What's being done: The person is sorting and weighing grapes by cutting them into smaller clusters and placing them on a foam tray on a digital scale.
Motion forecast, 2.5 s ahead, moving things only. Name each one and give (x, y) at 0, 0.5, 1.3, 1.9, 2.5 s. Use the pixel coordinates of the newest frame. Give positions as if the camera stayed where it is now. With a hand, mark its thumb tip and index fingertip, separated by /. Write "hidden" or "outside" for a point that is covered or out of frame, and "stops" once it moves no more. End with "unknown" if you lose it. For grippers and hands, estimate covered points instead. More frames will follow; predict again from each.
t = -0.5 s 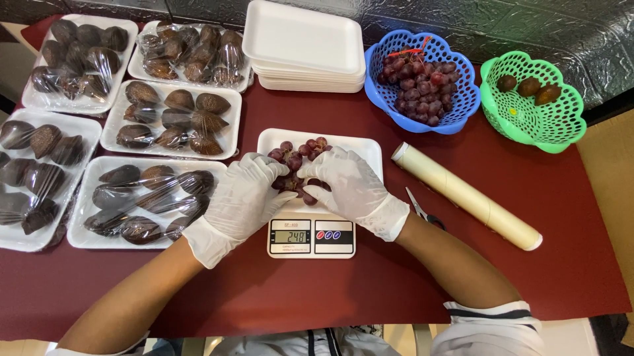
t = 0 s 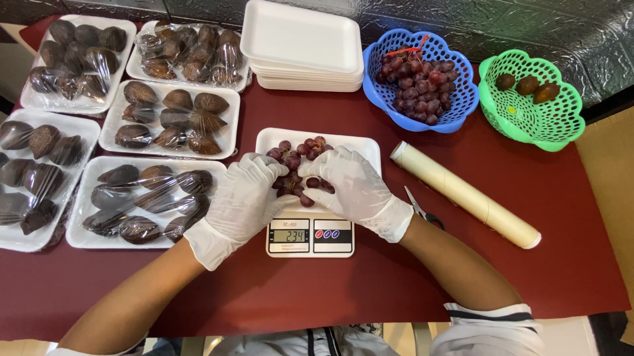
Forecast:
small bunch of red grapes: (299, 169) (303, 169) (316, 170) stops
left hand: (288, 200)/(287, 173) (289, 202)/(288, 170) (314, 190)/(308, 181) (324, 191)/(319, 179) (330, 193)/(323, 180)
right hand: (304, 192)/(307, 176) (331, 189)/(325, 167) (429, 241)/(433, 217) (427, 234)/(433, 212) (441, 233)/(433, 215)

